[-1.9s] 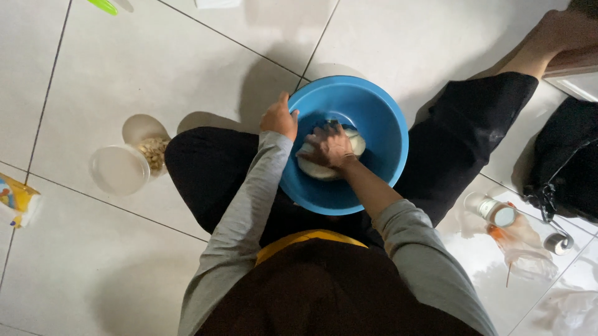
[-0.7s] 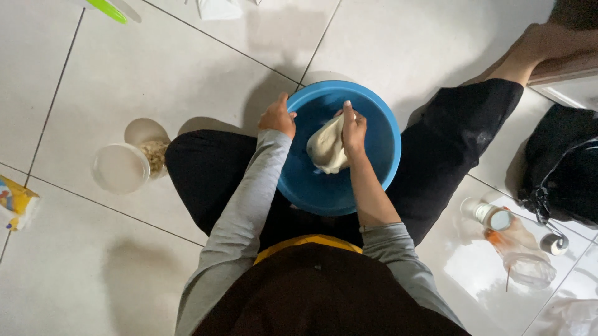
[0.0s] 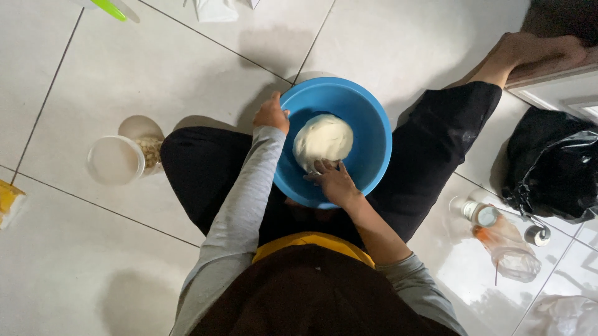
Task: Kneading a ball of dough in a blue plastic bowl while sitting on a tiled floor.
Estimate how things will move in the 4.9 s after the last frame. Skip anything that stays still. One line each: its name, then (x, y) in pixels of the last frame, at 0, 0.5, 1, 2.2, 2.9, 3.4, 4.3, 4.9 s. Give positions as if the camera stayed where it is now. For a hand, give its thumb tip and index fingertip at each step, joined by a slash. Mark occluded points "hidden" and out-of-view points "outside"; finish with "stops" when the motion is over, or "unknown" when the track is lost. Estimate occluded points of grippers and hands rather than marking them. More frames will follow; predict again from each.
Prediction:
ball of white dough: (323, 143) (320, 150) (321, 148) (330, 121) (319, 136) (314, 136) (339, 134) (321, 139)
right hand: (315, 180)/(305, 173) (320, 114)/(322, 114) (295, 142)/(300, 134) (325, 125)/(329, 133) (326, 157)/(329, 158) (347, 102)/(343, 115) (333, 152)/(341, 125) (324, 108)/(325, 105)

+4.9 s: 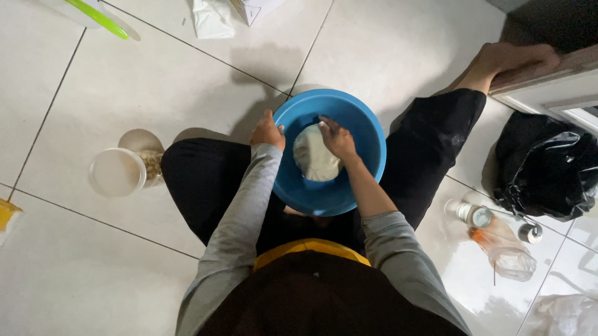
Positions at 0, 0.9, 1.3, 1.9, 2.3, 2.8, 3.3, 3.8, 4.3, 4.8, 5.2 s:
ball of white dough: (318, 152) (314, 160) (317, 156) (316, 187) (316, 171) (317, 159) (324, 159) (334, 164) (327, 155) (325, 178) (318, 154)
blue plastic bowl: (327, 152) (329, 163) (330, 161) (329, 168) (328, 163) (330, 159) (330, 155) (330, 157) (329, 154) stops
left hand: (280, 126)/(270, 115) (299, 123)/(283, 117) (297, 124)/(282, 116) (298, 124)/(285, 115) (298, 123)/(286, 118) (295, 123)/(283, 116) (294, 117)/(280, 109) (294, 119)/(281, 111) (291, 115)/(277, 108) (287, 115)/(273, 107) (285, 118)/(274, 114)
right hand: (320, 122)/(320, 120) (300, 138)/(302, 136) (298, 126)/(304, 128) (302, 201)/(312, 198) (289, 162)/(306, 158) (304, 126)/(308, 126) (296, 170)/(300, 160) (349, 165)/(337, 135) (332, 129)/(332, 117) (325, 188)/(340, 162) (316, 178)/(326, 146)

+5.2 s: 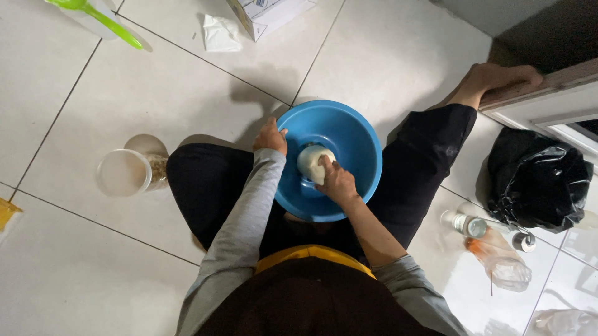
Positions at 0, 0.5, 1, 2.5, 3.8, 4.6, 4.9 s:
ball of white dough: (317, 163) (313, 171) (310, 158) (322, 168) (311, 168) (321, 173) (337, 145)
left hand: (285, 130)/(275, 126) (300, 126)/(282, 122) (289, 131)/(274, 125) (291, 126)/(277, 116) (288, 128)/(276, 119) (284, 130)/(274, 119) (282, 130)/(273, 115)
right hand: (315, 187)/(324, 155) (307, 186)/(313, 181) (297, 164)/(301, 161) (319, 186)/(317, 178) (295, 166)/(294, 144) (323, 149)/(324, 153) (365, 139)/(362, 140)

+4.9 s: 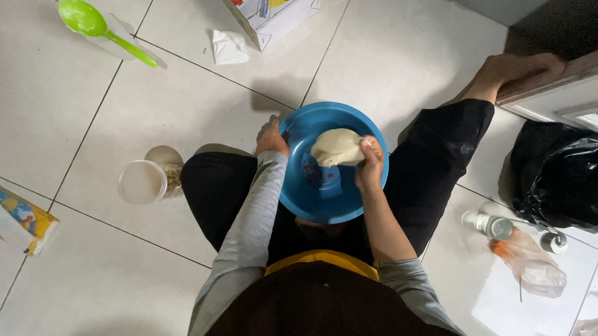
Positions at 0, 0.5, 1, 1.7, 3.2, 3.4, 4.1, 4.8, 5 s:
ball of white dough: (337, 147) (316, 169) (326, 169) (318, 180) (316, 162) (315, 164) (319, 194) (314, 168) (317, 165)
right hand: (366, 141)/(363, 142) (316, 183)/(323, 182) (325, 198)/(321, 195) (290, 171)/(302, 163) (321, 185)/(315, 180) (340, 151)/(336, 147) (305, 204)/(314, 191) (292, 138)/(303, 149) (296, 137)/(306, 146)

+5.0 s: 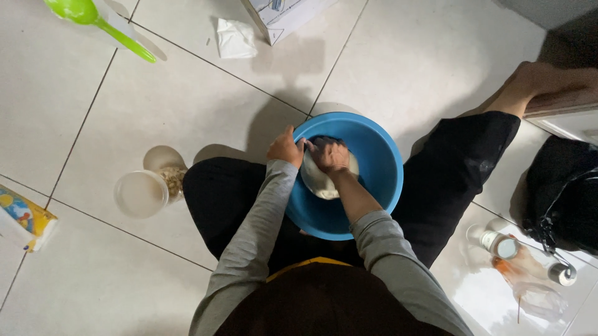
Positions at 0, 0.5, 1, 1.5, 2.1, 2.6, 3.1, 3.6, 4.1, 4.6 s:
ball of white dough: (330, 173) (329, 171) (330, 183) (343, 177) (331, 165) (324, 173) (324, 197) (319, 177) (338, 165) (333, 166)
right hand: (310, 143)/(319, 152) (317, 153)/(320, 147) (306, 162)/(324, 163) (376, 162)/(364, 174) (324, 202)/(321, 199) (321, 159)/(326, 158) (307, 209)/(307, 183) (309, 154)/(320, 156) (366, 171)/(362, 167) (346, 175)/(364, 153)

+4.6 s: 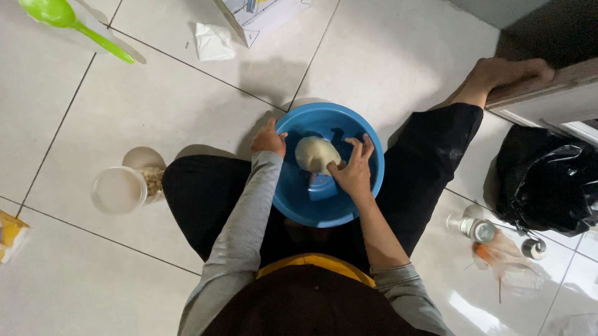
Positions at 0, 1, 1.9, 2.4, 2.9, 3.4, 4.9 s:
ball of white dough: (318, 155) (307, 150) (306, 188) (302, 175) (305, 179) (320, 189) (310, 178)
right hand: (331, 163)/(346, 140) (285, 140)/(299, 130) (302, 188)/(303, 172) (284, 179)/(284, 163) (289, 172)/(295, 164) (325, 178)/(336, 181) (301, 196)/(297, 175)

